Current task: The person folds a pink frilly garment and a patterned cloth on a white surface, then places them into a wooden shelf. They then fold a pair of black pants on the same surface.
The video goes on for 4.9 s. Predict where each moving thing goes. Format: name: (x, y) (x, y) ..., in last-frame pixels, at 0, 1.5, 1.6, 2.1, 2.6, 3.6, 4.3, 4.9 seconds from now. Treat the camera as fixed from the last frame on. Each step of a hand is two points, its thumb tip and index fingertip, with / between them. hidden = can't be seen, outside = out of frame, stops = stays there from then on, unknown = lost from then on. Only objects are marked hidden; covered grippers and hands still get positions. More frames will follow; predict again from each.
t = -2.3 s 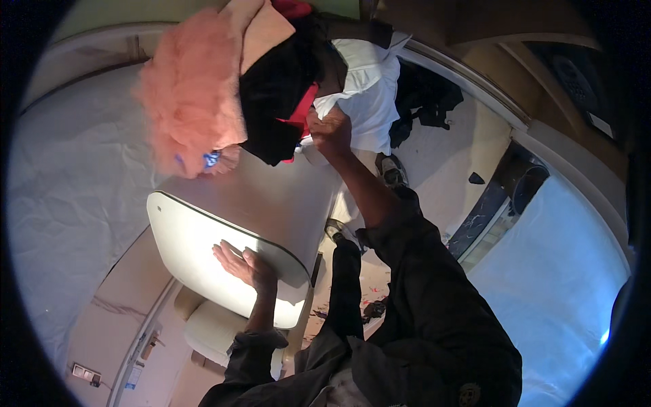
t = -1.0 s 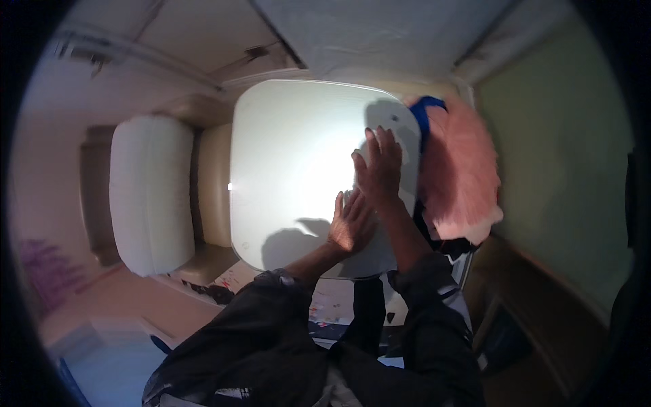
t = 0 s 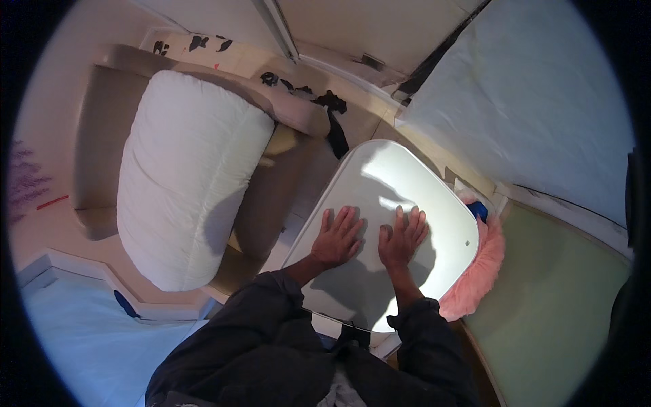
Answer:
pink frilly skirt with black waistband: (480, 267) (474, 267) (467, 261) (469, 290) (472, 344) (475, 332) (377, 250) (372, 268)
left hand: (358, 243)/(360, 220) (333, 221)/(341, 201) (334, 218)/(340, 198) (341, 215)/(343, 193) (441, 327)/(440, 308) (498, 319)/(514, 286) (317, 253)/(316, 253) (325, 276)/(311, 256)
right hand: (387, 228)/(403, 209) (458, 265)/(480, 266) (447, 273)/(465, 273) (475, 317)/(479, 312) (477, 380)/(484, 369) (448, 362)/(453, 357) (406, 324)/(408, 316) (372, 352)/(373, 341)

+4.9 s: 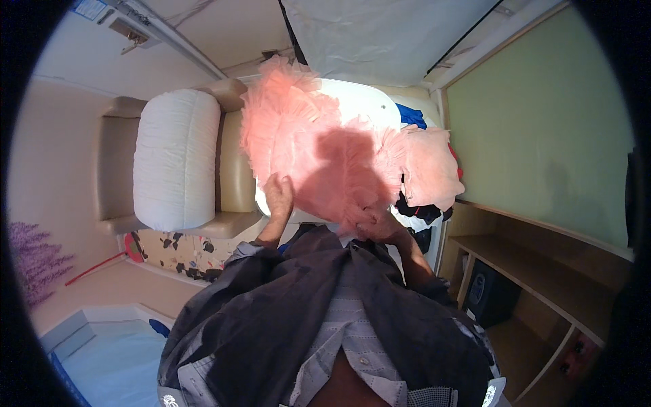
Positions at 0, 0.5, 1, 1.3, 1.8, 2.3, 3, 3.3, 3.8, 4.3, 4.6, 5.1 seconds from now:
pink frilly skirt with black waistband: (313, 153) (318, 155) (304, 163) (300, 179) (311, 199) (323, 197) (350, 152) (338, 112) (308, 131) (315, 120) (340, 57) outside
left hand: (286, 178)/(273, 173) (332, 184)/(332, 191) (363, 250)/(363, 250) (311, 216)/(317, 215) (264, 209)/(261, 215) (297, 214)/(300, 217) (211, 94)/(223, 86) (229, 33)/(239, 26) (337, 82)/(351, 86) (271, 64)/(271, 36) outside unknown
right hand: (357, 227)/(354, 219) (355, 248)/(354, 245) (314, 171)/(315, 175) (319, 228)/(314, 226) (359, 248)/(348, 237) (378, 248)/(377, 244) (448, 170)/(442, 159) (463, 128)/(465, 112) (352, 92)/(359, 71) (428, 17)/outside unknown

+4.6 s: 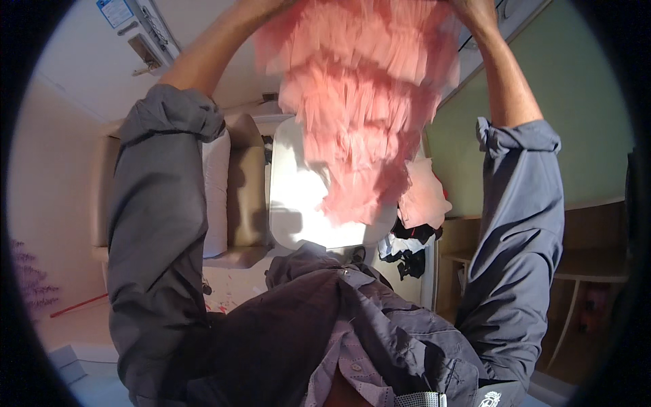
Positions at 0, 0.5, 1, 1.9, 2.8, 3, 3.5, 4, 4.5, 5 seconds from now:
pink frilly skirt with black waistband: (358, 92) (333, 35) (297, 35) (290, 135) (286, 152) (291, 151) (294, 152) (296, 147) (293, 147) (300, 143)
left hand: outside outside (256, 6)/(254, 8) (291, 229)/(288, 230) (286, 256)/(286, 256) (289, 256)/(287, 259) (286, 256)/(286, 242) (282, 253)/(281, 242) (288, 242)/(286, 229) (297, 239)/(296, 230)

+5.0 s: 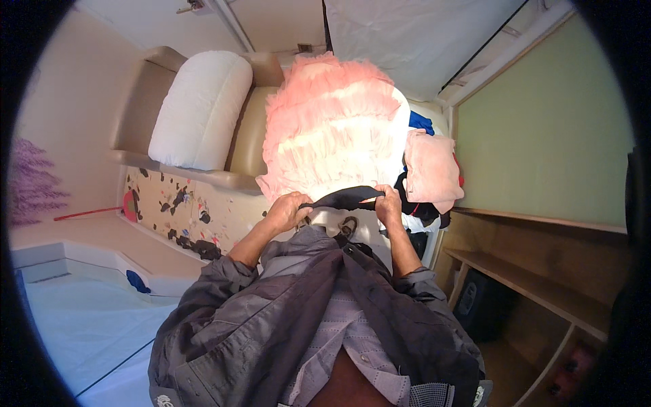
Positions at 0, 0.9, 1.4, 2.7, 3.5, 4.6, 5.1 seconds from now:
pink frilly skirt with black waistband: (330, 132) (331, 100) (342, 45) (341, 110) (344, 130) (334, 129) (341, 125)
left hand: (308, 210)/(309, 203) (289, 96)/(297, 91) outside (286, 149)/(296, 139) (288, 182)/(296, 174) (295, 194)/(294, 172) (346, 173)/(345, 156)
right hand: (380, 198)/(379, 186) (398, 107)/(393, 100) (433, 35)/(432, 31) (368, 178)/(375, 164) (352, 209)/(357, 208) (353, 180)/(355, 176) (357, 152)/(354, 137)

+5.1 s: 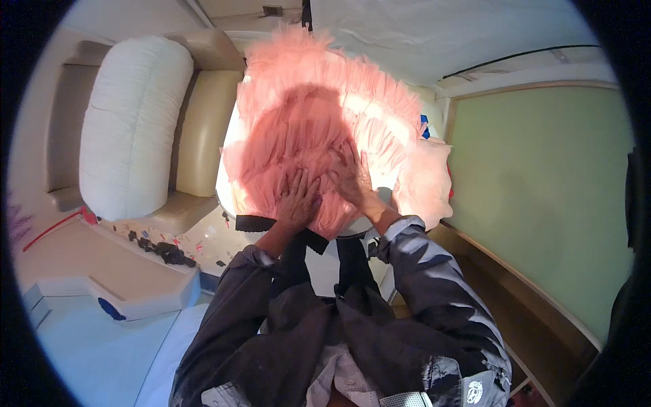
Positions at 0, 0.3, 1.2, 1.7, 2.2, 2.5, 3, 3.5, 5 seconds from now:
pink frilly skirt with black waistband: (315, 132) (312, 134) (328, 128) (326, 128) (317, 126) (295, 131) (303, 130) (300, 126) (298, 124)
left hand: (319, 201)/(318, 178) (320, 203)/(317, 180) (357, 210)/(356, 192) (354, 200)/(353, 190) (332, 184)/(336, 182) (329, 180)/(334, 184) (347, 177)/(339, 165) (317, 172)/(323, 168) (313, 179)/(313, 182)
right hand: (335, 173)/(332, 153) (339, 162)/(342, 142) (406, 108)/(397, 107) (410, 101)/(407, 101) (386, 50)/(398, 47) (333, 38)/(345, 37) (371, 159)/(372, 160) (325, 210)/(326, 204) (372, 70)/(376, 71)

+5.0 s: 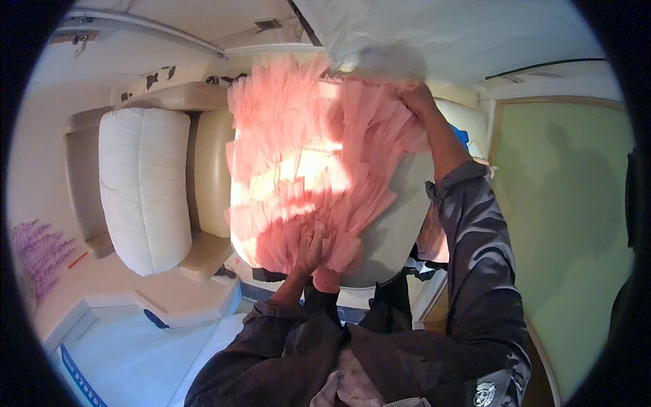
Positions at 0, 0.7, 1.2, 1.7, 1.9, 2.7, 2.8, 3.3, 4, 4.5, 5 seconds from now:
pink frilly skirt with black waistband: (310, 168) (344, 179) (336, 178) (318, 193) (308, 201) (324, 190) (323, 189) (322, 187) (343, 183) (351, 183) (342, 186)
left hand: (329, 230)/(330, 231) (366, 271)/(366, 262) (364, 266)/(361, 255) (341, 271)/(339, 261) (292, 244)/(276, 234) (287, 193)/(285, 181) (288, 193)/(288, 179) (294, 195)/(288, 178) (320, 218)/(321, 201) (335, 222)/(335, 208) (331, 229)/(329, 211)
right hand: (398, 86)/(406, 85) (427, 90)/(435, 82) (393, 128)/(401, 116) (361, 100)/(368, 88) (284, 88)/(294, 70) (293, 65)/(295, 70) (284, 66)/(284, 71) (289, 60)/(309, 51) (373, 69)/(368, 77) (375, 64)/(393, 56) (370, 78)/(385, 71)

